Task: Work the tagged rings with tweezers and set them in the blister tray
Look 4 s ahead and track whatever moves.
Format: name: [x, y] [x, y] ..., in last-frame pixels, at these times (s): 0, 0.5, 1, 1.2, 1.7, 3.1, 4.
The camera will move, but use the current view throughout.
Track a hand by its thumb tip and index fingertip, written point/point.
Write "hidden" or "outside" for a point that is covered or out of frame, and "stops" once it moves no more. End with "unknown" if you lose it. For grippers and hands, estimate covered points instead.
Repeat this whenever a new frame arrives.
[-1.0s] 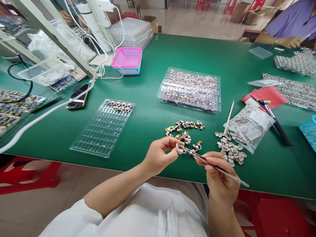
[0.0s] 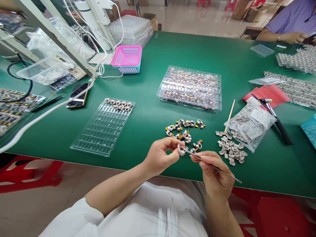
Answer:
metal tweezers: [212, 165] [212, 165] [211, 169] [211, 165] [211, 161] [214, 157] [202, 154]
white ring-shaped earpiece: [181, 150] [182, 151] [182, 153] [182, 153] [182, 155] [181, 150] [186, 156]
left hand: [180, 152]/[183, 147] [181, 152]/[184, 147] [181, 155]/[185, 152] [182, 155]/[185, 152] [178, 155]/[186, 153] [185, 151]/[185, 152] [186, 156]/[193, 150]
right hand: [203, 164]/[204, 160] [202, 163]/[203, 160] [202, 166]/[201, 164] [203, 164]/[203, 162] [204, 162]/[205, 158] [202, 156]/[195, 154] [189, 155]/[191, 156]

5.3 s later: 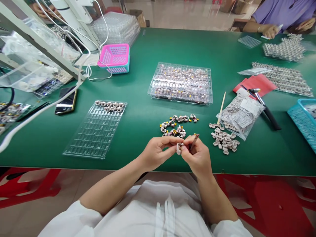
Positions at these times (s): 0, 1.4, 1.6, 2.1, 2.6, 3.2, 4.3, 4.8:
metal tweezers: [194, 144] [194, 143] [194, 144] [196, 145] [193, 146] [193, 162] [192, 165] [200, 162]
white ring-shaped earpiece: [179, 148] [176, 143] [176, 142] [180, 146] [180, 151] [179, 151] [182, 150] [186, 152]
left hand: [181, 148]/[183, 142] [173, 141]/[178, 138] [175, 141]/[178, 138] [177, 146]/[181, 143] [177, 150]/[181, 149] [178, 150]/[180, 148] [179, 152]/[184, 150] [182, 155]/[185, 149]
right hand: [181, 147]/[184, 147] [179, 145]/[178, 144] [179, 145]/[180, 144] [181, 147]/[183, 146] [180, 152]/[184, 150] [185, 154]/[182, 152] [186, 155]/[182, 152] [184, 155]/[186, 156]

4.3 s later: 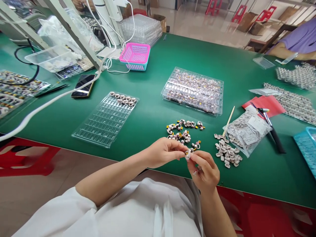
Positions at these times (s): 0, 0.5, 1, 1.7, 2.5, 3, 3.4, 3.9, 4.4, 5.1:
metal tweezers: [196, 170] [204, 169] [205, 166] [204, 162] [221, 163] [233, 165] [219, 155] [203, 159] [204, 156] [201, 157]
white ring-shaped earpiece: [189, 154] [192, 157] [188, 159] [189, 159] [182, 152] [186, 146] [185, 145] [190, 153] [182, 145] [183, 152]
small white plastic cap: hidden hidden hidden hidden hidden hidden hidden [195, 151] [192, 150] [186, 153]
left hand: [185, 155]/[190, 154] [189, 159]/[192, 154] [186, 159]/[189, 158] [186, 159]/[191, 156] [185, 153]/[182, 153] [187, 146]/[184, 148] [186, 145]/[184, 148] [193, 151]/[193, 152] [184, 144]/[185, 145] [184, 150]/[184, 147]
right hand: [190, 160]/[188, 157] [189, 160]/[191, 161] [190, 160]/[192, 158] [191, 159]/[192, 160] [207, 161]/[208, 159] [227, 160]/[226, 159] [219, 154]/[216, 153] [195, 155]/[196, 147] [194, 157]/[194, 155] [187, 156]/[188, 152]

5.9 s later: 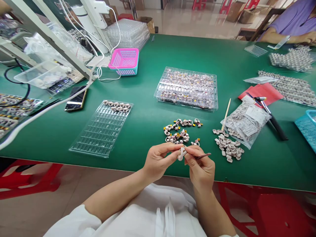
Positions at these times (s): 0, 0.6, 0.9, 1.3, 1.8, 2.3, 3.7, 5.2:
metal tweezers: [200, 157] [200, 155] [199, 152] [199, 154] [196, 158] [197, 163] [205, 182] [185, 180]
white ring-shaped earpiece: [181, 154] [182, 154] [184, 154] [186, 155] [184, 160] [180, 161] [186, 172] [176, 164]
left hand: [181, 153]/[183, 147] [181, 154]/[186, 147] [180, 154]/[188, 147] [182, 157]/[191, 150] [180, 160]/[188, 155] [184, 159]/[186, 157] [187, 186]/[193, 158] [181, 159]/[180, 161]
right hand: [187, 155]/[186, 150] [187, 154]/[186, 149] [187, 154]/[186, 145] [188, 155]/[186, 147] [185, 159]/[183, 154] [183, 161]/[185, 155] [182, 171]/[177, 169] [182, 164]/[178, 155]

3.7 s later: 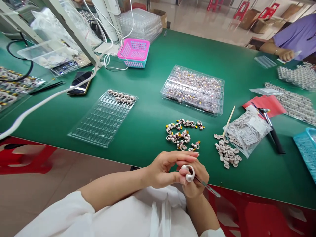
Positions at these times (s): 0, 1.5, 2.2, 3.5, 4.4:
metal tweezers: [205, 185] [185, 180] [200, 167] [201, 150] [197, 158]
white ring-shaped earpiece: [189, 173] [178, 164] [105, 100] [113, 97] [113, 97]
left hand: [188, 186]/[197, 160] [183, 159]/[180, 160] [108, 100]/[107, 101] [179, 158]/[184, 157] [188, 156]/[188, 153]
right hand: [183, 171]/[177, 169] [183, 165]/[181, 155] [192, 164]/[190, 154] [199, 149]/[196, 146] [193, 159]/[189, 162]

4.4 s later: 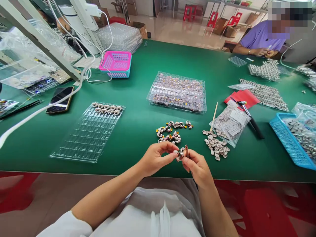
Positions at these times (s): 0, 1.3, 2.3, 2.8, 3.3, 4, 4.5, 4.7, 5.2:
metal tweezers: [187, 155] [188, 157] [185, 154] [185, 153] [186, 157] [184, 168] [184, 164] [185, 164] [188, 167]
white ring with yellow tag: [181, 153] [176, 157] [176, 157] [176, 157] [176, 157] [174, 159] [176, 155] stops
left hand: [178, 155]/[178, 153] [175, 158]/[175, 151] [173, 156]/[174, 150] [175, 155]/[175, 153] [176, 158]/[176, 156] [172, 161]/[177, 159] [173, 154]/[179, 149] [176, 155]/[180, 149] [177, 160]/[178, 152]
right hand: [183, 157]/[181, 161] [180, 157]/[179, 156] [180, 157]/[177, 155] [179, 155]/[176, 154] [180, 158]/[178, 155] [177, 162]/[174, 155] [178, 159]/[177, 155] [179, 160]/[179, 154] [179, 160]/[179, 158]

